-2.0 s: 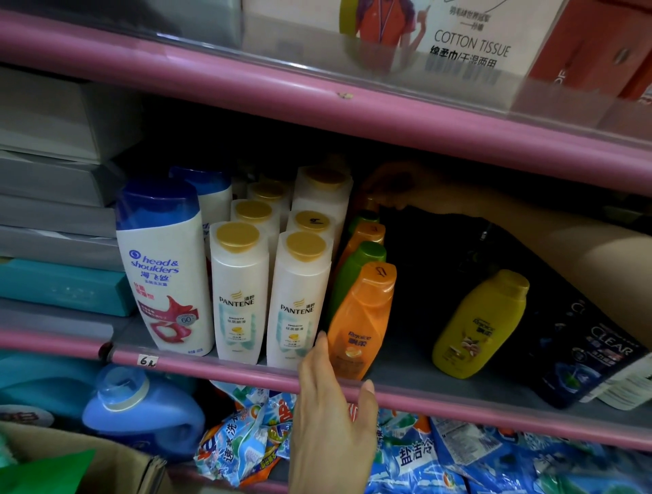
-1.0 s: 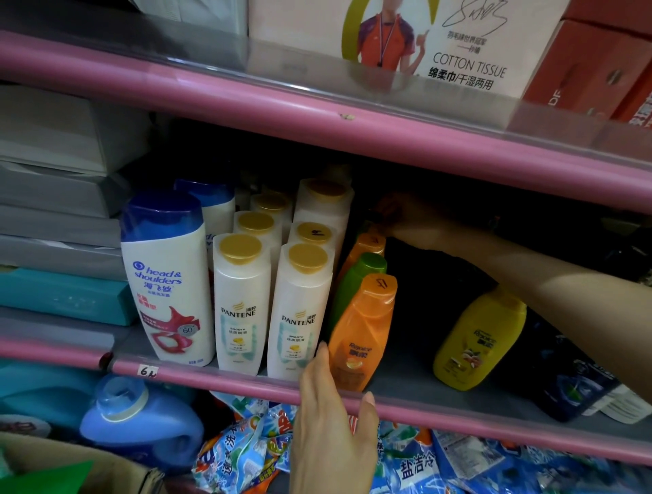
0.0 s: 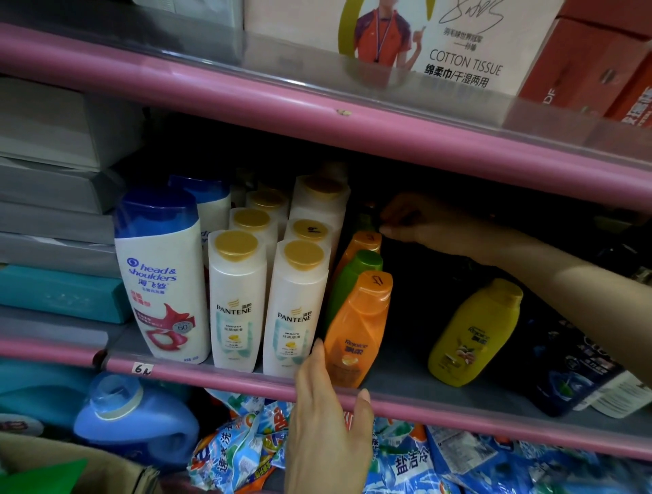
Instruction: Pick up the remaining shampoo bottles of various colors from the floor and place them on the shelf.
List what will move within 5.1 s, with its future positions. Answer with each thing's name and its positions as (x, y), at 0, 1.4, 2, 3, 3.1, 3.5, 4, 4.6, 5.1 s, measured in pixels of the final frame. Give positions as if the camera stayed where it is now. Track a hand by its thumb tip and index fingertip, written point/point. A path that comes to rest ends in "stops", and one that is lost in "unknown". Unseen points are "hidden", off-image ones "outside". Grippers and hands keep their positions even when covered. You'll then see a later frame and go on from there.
green shampoo bottle: (349, 277) (349, 277) (349, 277) (348, 278) (348, 279) (346, 275) (350, 269) (349, 267) (358, 247)
right hand: (377, 227)/(377, 216) (364, 296)/(356, 297) (359, 299)/(358, 296) (367, 338)/(367, 314) (362, 339)/(361, 315) (345, 345)/(344, 316) (352, 331)/(354, 309) (360, 321)/(356, 306) (345, 369)/(357, 342)

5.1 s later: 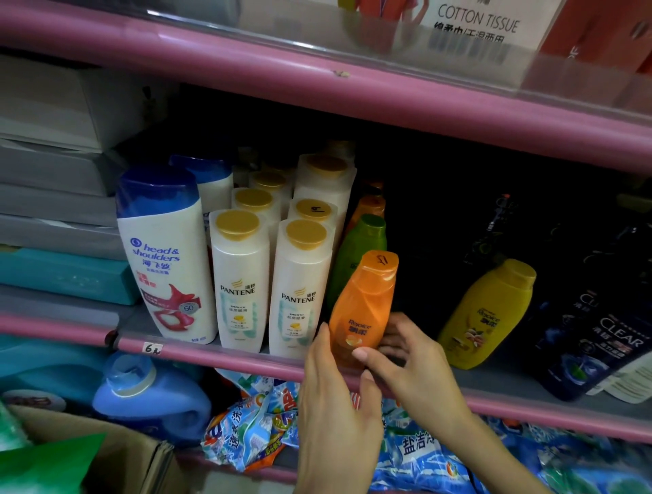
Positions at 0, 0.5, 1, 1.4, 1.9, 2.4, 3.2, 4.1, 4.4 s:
orange Rejoice shampoo bottle with marked cap: (362, 310) (353, 290) (356, 289) (356, 287) (365, 249) stops
yellow Rejoice shampoo bottle: (486, 314) (486, 314) (486, 314) (486, 314) (486, 314) (412, 325) (357, 312) (352, 302) (352, 302)
left hand: (370, 367)/(322, 309) (371, 352)/(318, 300) (378, 356)/(325, 297) (376, 353)/(324, 297) (380, 363)/(383, 330) (377, 373)/(354, 327) (365, 374)/(317, 317) (353, 417)/(343, 381) outside/(331, 482)
right hand: (350, 350)/(363, 323) (347, 325)/(357, 304) (350, 323)/(360, 303) (350, 321)/(369, 300) (470, 329)/(527, 294) (393, 366)/(396, 336) (345, 360)/(362, 330) (384, 399)/(397, 382) outside/(355, 485)

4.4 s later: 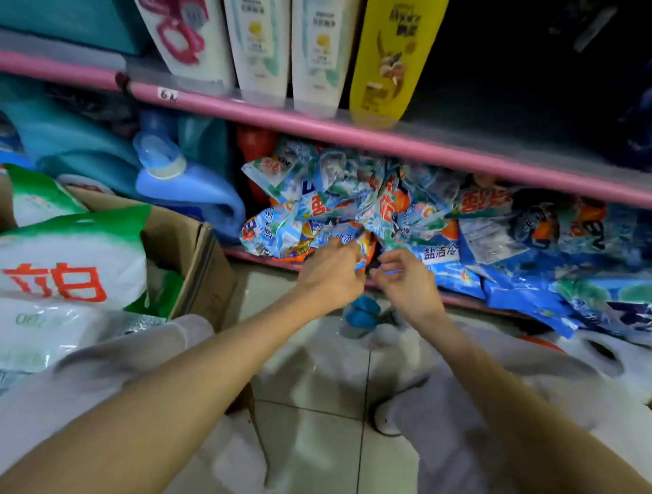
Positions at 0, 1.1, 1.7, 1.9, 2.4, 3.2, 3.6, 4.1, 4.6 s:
light blue L'Oreal bottle: (365, 308) (357, 306) (434, 276) (461, 214) (482, 167) (510, 24) (503, 29) (505, 32) (500, 36)
light blue L'Oreal bottle: (358, 321) (345, 319) (364, 352) (442, 124) (415, 105) (312, 121) (317, 121) (387, 140) (364, 143)
left hand: (358, 269)/(356, 255) (343, 334)/(335, 313) (432, 340)/(416, 260) (484, 273)/(453, 192) (509, 204)/(453, 114) (360, 112)/(334, 84) (365, 110)/(337, 83) (437, 137)/(399, 96) (414, 133)/(381, 93)
right hand: (371, 271)/(378, 261) (351, 328)/(347, 296) (439, 287)/(435, 210) (471, 175)/(516, 112) (456, 142)/(452, 127) (489, 25)/outside (487, 38)/outside (496, 46)/(504, 10) (480, 56)/(493, 21)

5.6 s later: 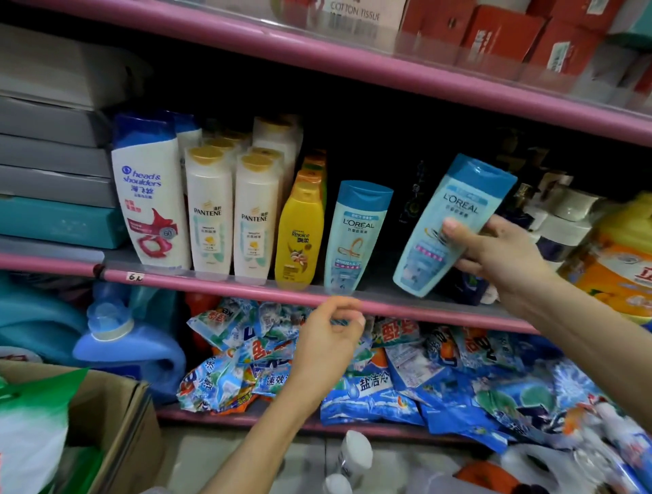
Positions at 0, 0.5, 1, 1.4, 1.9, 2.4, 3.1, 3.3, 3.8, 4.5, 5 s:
light blue L'Oreal bottle: (452, 226) (390, 216) (373, 184) (366, 181) (359, 181) stops
white Clear bottle with green label: (354, 455) (354, 455) (354, 455) (354, 455) (354, 455) (354, 455) (352, 449) (349, 452) (350, 454) (456, 388) (430, 225)
white Clear bottle with pink label: (337, 486) (337, 486) (337, 486) (337, 486) (337, 486) (337, 486) (338, 487) (339, 492) (333, 461) (321, 397) (293, 330)
left hand: (362, 318)/(365, 302) (360, 301)/(318, 270) (354, 305)/(319, 269) (354, 305)/(319, 269) (354, 305)/(319, 268) (334, 315)/(334, 292) (335, 485)/(330, 459) outside/(339, 466) (330, 492)/(329, 476) (323, 380)/(312, 388) (278, 307)/(276, 304)
right hand: (444, 225)/(443, 218) (368, 250)/(373, 232) (354, 267)/(353, 245) (351, 267)/(347, 244) (350, 266)/(344, 242) (365, 263)/(368, 241) (359, 455)/(365, 438) (351, 463)/(354, 429) (345, 457)/(354, 434) (468, 381)/(478, 328) (433, 198)/(449, 158)

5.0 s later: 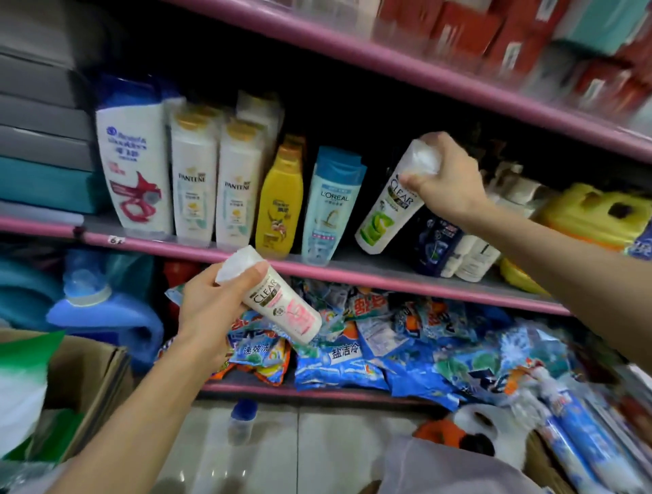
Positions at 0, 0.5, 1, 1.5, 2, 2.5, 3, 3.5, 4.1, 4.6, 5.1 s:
white Clear bottle with green label: (397, 198) (378, 192) (387, 161) (387, 161) (387, 161) (387, 161) (390, 162) (386, 160) stops
white Clear bottle with pink label: (271, 295) (264, 306) (329, 311) (384, 219) (374, 223) (372, 225) (370, 231) (369, 232) (368, 234) (368, 234) (373, 234)
left hand: (259, 267)/(257, 265) (272, 269)/(265, 256) (342, 267)/(327, 257) (356, 272)/(352, 269) (357, 277)/(347, 261) (350, 287)/(347, 262) (370, 287)/(348, 246) (369, 283)/(343, 241) (367, 285)/(344, 243) (367, 286)/(343, 243) (348, 284)/(346, 266)
right hand: (401, 174)/(417, 139) (385, 170)/(402, 158) (317, 324)/(320, 294) (375, 221)/(376, 208) (366, 226)/(368, 209) (367, 238)/(370, 217) (366, 239)/(373, 225) (357, 233)/(359, 219) (356, 242)/(355, 226) (355, 245)/(355, 229) (388, 249)/(384, 230)

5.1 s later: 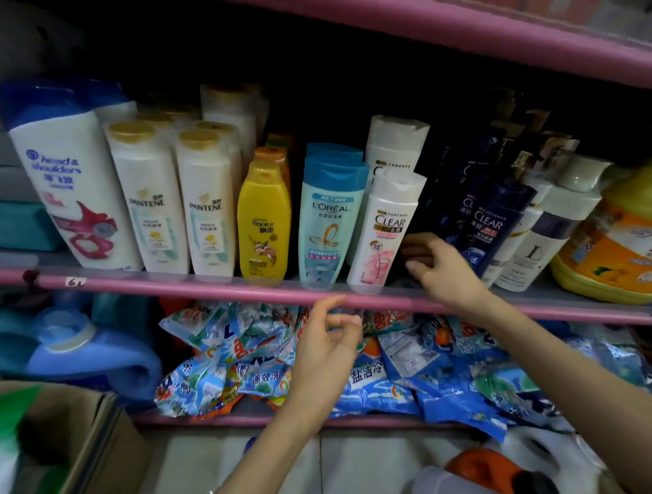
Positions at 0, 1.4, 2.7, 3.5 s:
small white Head & Shoulders bottle with blue cap: (251, 446) (263, 443) (473, 256) (478, 255)
left hand: (357, 318)/(354, 295) (273, 450)/(268, 435) (454, 201)/(467, 177) (460, 189)/(474, 181)
right hand: (407, 264)/(401, 240) (261, 466)/(263, 430) (416, 254)/(417, 233) (418, 257)/(417, 235)

